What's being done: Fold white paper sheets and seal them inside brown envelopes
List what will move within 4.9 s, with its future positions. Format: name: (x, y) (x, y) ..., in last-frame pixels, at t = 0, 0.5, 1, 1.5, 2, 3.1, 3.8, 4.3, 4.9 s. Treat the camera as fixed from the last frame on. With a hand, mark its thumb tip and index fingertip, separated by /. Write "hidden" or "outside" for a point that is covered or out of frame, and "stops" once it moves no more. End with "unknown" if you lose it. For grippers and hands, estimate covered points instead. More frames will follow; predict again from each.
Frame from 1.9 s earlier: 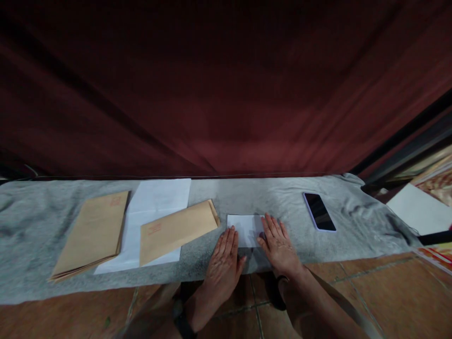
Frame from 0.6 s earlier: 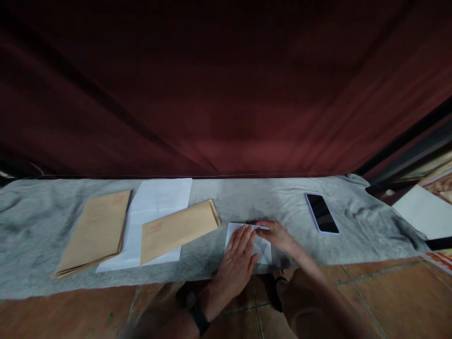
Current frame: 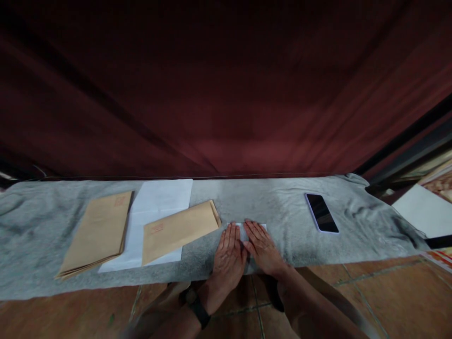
folded white paper: (246, 239) (249, 240) (248, 242) (252, 238) (256, 228) (250, 215) (251, 224) (243, 222) (244, 225)
brown envelope: (182, 232) (182, 232) (182, 232) (182, 232) (182, 229) (195, 228) (197, 226) (200, 226) (207, 228)
left hand: (240, 249)/(239, 228) (239, 247)/(237, 226) (246, 265)/(242, 225) (250, 258)/(245, 220) (201, 240)/(194, 205) (210, 238)/(209, 202) (209, 234)/(214, 202) (212, 237)/(218, 204) (217, 242)/(223, 206)
right hand: (246, 244)/(242, 226) (263, 233)/(263, 221) (261, 232)/(262, 230) (260, 236)/(257, 234) (265, 226)/(261, 224) (260, 213)/(259, 214) (261, 222)/(260, 223) (254, 220)/(254, 221) (247, 217)/(248, 225)

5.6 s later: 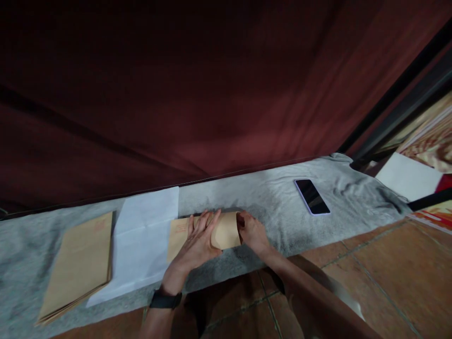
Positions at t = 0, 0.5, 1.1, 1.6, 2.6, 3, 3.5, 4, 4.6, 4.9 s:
brown envelope: (205, 235) (214, 219) (224, 209) (225, 215) stops
left hand: (217, 249)/(219, 212) (219, 243)/(218, 209) (225, 230)/(212, 216) (225, 240)/(211, 221) (244, 249)/(235, 225) (239, 255)/(234, 233) (228, 251)/(234, 236) (233, 255)/(237, 238) (225, 256)/(232, 243) (221, 254)/(230, 245)
right hand: (239, 223)/(237, 220) (242, 213)/(243, 215) (243, 226)/(244, 224) (247, 226)/(238, 219) (241, 249)/(229, 233) (244, 248)/(234, 230) (247, 238)/(235, 229) (244, 250)/(230, 234) (249, 244)/(236, 235) (250, 241)/(239, 235)

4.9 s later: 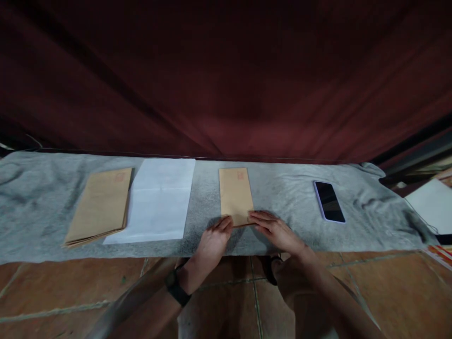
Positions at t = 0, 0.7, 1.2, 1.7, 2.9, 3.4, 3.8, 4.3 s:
left hand: (226, 231)/(235, 226) (227, 226)/(233, 220) (229, 233)/(238, 225) (231, 242)/(236, 225) (226, 229)/(228, 224) (226, 220)/(220, 203) (243, 215)/(235, 198) (243, 218)/(239, 211)
right hand: (257, 228)/(247, 219) (254, 219)/(249, 221) (253, 221)/(244, 216) (241, 243)/(238, 220) (240, 238)/(240, 216) (237, 236)/(236, 216) (247, 222)/(242, 207) (249, 220)/(250, 223)

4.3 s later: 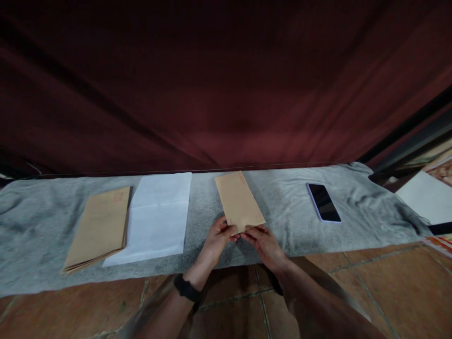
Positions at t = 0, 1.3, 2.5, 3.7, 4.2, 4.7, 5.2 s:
brown envelope: (239, 201) (238, 210) (237, 212) (239, 213) (261, 198) (288, 200) (290, 200)
left hand: (241, 227)/(237, 220) (252, 243)/(246, 219) (252, 254)/(251, 229) (232, 234)/(228, 217) (241, 224)/(236, 213) (242, 225)/(241, 218) (245, 227)/(243, 221)
right hand: (246, 228)/(248, 231) (243, 240)/(237, 220) (245, 210)/(244, 198) (258, 229)/(257, 226) (283, 209)/(283, 207) (312, 211)/(313, 208) (309, 214)/(308, 207)

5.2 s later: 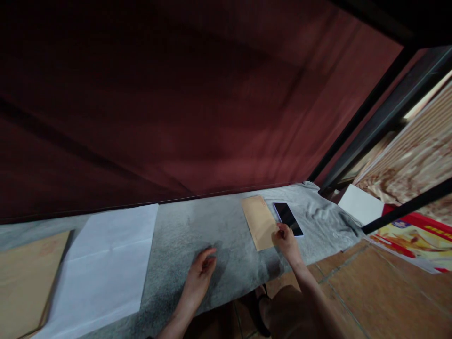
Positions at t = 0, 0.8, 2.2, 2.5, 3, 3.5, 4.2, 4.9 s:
creased white paper sheet: (102, 266) (102, 266) (103, 268) (103, 268) (103, 267) (105, 266) (192, 262) (204, 246)
left hand: (216, 259)/(216, 252) (149, 274)/(134, 258) (126, 311)/(138, 276) (125, 309)/(140, 278) (126, 310)/(142, 280) (123, 298)/(139, 278) (228, 307)/(228, 286) (198, 267)/(200, 251)
right hand: (277, 233)/(276, 227) (218, 259)/(209, 253) (208, 260)/(202, 256) (208, 260)/(201, 256) (207, 261)/(201, 256) (208, 260)/(202, 255) (215, 243)/(215, 243) (224, 230)/(221, 223)

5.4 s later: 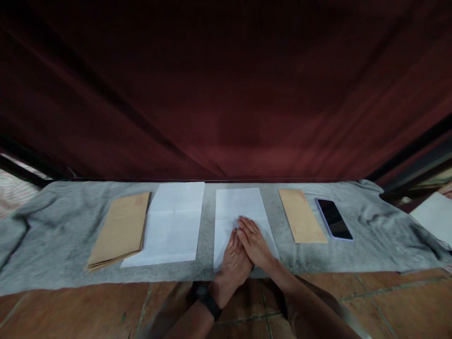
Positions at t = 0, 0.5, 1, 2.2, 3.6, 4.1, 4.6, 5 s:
creased white paper sheet: (242, 225) (244, 224) (244, 224) (243, 224) (252, 229) (252, 228) (251, 224) (251, 223)
left hand: (251, 253)/(256, 235) (235, 247)/(231, 228) (236, 271)/(245, 246) (227, 256)/(235, 250) (242, 262)/(246, 251) (237, 244)/(240, 245) (236, 227)/(234, 231) (229, 226)/(227, 228)
right hand: (241, 233)/(236, 221) (255, 236)/(254, 220) (269, 241)/(264, 226) (279, 249)/(261, 238) (280, 241)/(279, 244) (275, 248)/(269, 242) (273, 229)/(276, 238) (273, 224)/(273, 231)

